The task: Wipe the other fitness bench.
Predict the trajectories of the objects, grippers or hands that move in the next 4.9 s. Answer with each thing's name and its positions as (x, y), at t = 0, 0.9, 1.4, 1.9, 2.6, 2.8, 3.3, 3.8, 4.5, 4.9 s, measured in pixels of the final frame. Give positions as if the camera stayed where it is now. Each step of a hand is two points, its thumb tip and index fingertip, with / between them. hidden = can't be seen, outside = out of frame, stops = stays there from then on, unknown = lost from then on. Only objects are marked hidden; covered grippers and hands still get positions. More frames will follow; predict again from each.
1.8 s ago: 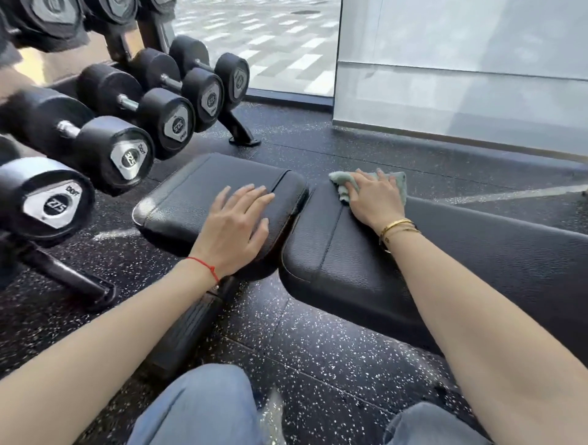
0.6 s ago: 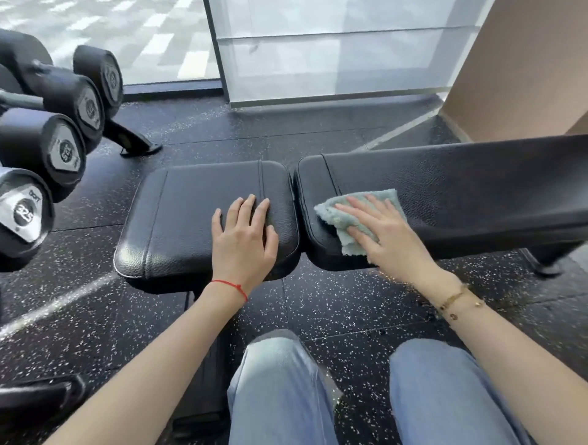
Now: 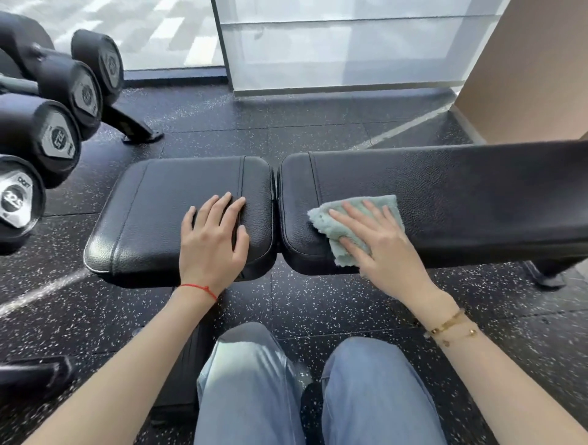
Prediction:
light green towel: (355, 225) (357, 175) (334, 217) (308, 182) (246, 216) (245, 205) (225, 196) (205, 218) (193, 202) (131, 215)
left hand: (240, 226)/(237, 200) (238, 225)/(240, 201) (239, 225)/(240, 200) (238, 226)/(238, 201) (212, 231)/(212, 219) (154, 234)/(157, 217) (131, 218)/(126, 197) (126, 220)/(123, 198) (116, 237)/(112, 218) (83, 252)/(68, 230)
right hand: (342, 237)/(333, 208) (337, 179)/(334, 159) (322, 232)/(311, 205) (290, 191)/(283, 169) (227, 226)/(221, 200) (231, 212)/(222, 188) (217, 208)/(202, 185) (201, 239)/(178, 216) (186, 216)/(166, 196) (119, 236)/(95, 217)

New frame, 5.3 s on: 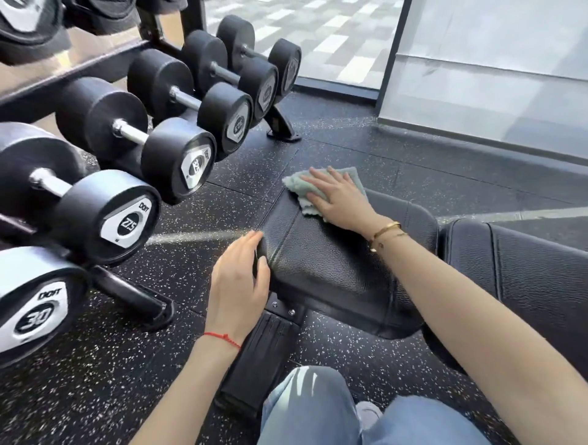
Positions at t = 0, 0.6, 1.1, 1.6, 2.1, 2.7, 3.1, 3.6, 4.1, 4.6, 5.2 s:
light green towel: (324, 188) (379, 225) (396, 221) (380, 241) (318, 209) (317, 246) (372, 212) (406, 230) (383, 254) (367, 268) (344, 213)
left hand: (261, 258)/(259, 233) (285, 241)/(285, 221) (295, 234)/(293, 214) (293, 234)/(291, 216) (285, 234)/(276, 216) (265, 237)/(265, 212) (282, 242)/(279, 224) (298, 235)/(294, 218) stops
right hand: (308, 191)/(301, 173) (364, 232)/(357, 206) (384, 222)/(377, 199) (372, 254)/(360, 225) (301, 223)/(289, 202) (300, 262)/(284, 234) (353, 214)/(348, 192) (395, 232)/(389, 207) (374, 267)/(360, 239) (354, 282)/(338, 252) (326, 222)/(316, 200)

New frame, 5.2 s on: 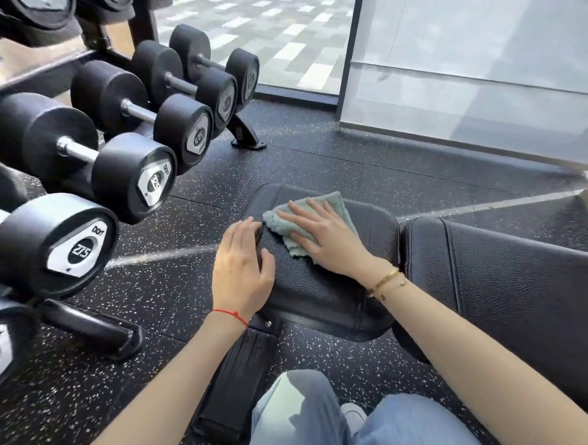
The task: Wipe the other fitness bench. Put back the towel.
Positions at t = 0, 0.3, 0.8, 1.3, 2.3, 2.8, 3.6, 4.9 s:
light green towel: (310, 221) (342, 226) (314, 239) (333, 252) (365, 232) (351, 222) hidden hidden
right hand: (292, 231)/(281, 209) (333, 232)/(320, 210) (299, 254)/(284, 230) (316, 269)/(301, 243) (353, 238)/(343, 216) (339, 229)/(330, 218) unknown

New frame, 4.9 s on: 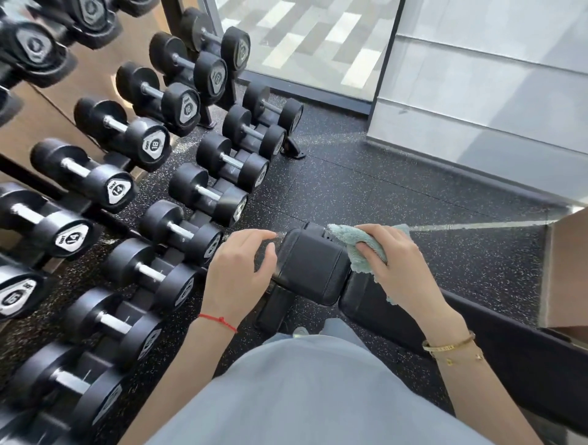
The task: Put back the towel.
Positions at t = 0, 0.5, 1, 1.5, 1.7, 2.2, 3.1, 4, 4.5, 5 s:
light green towel: (367, 245) (356, 251) (394, 383) outside outside outside hidden hidden hidden hidden
left hand: (269, 246)/(273, 237) (274, 299)/(271, 286) outside outside outside unknown
right hand: (360, 245)/(356, 233) (351, 257)/(338, 247) (398, 395)/(375, 392) outside outside outside unknown

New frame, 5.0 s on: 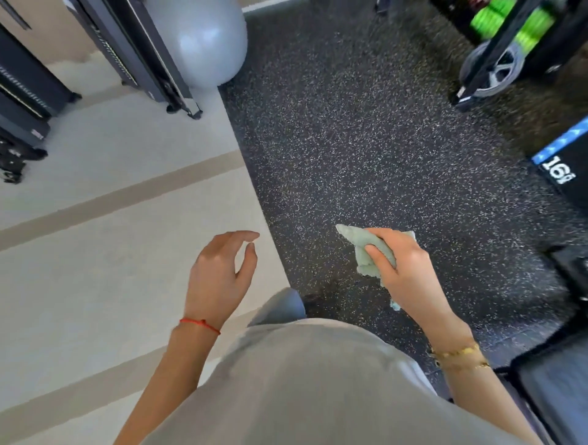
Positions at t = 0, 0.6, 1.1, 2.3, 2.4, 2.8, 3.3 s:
light green towel: (374, 249) (472, 124) (578, 106) outside outside outside outside
left hand: (247, 248)/(255, 239) (370, 82)/(378, 80) (497, 42)/(504, 45) outside outside outside outside
right hand: (371, 246)/(364, 234) (470, 121)/(470, 111) (576, 99)/(581, 98) outside outside outside outside

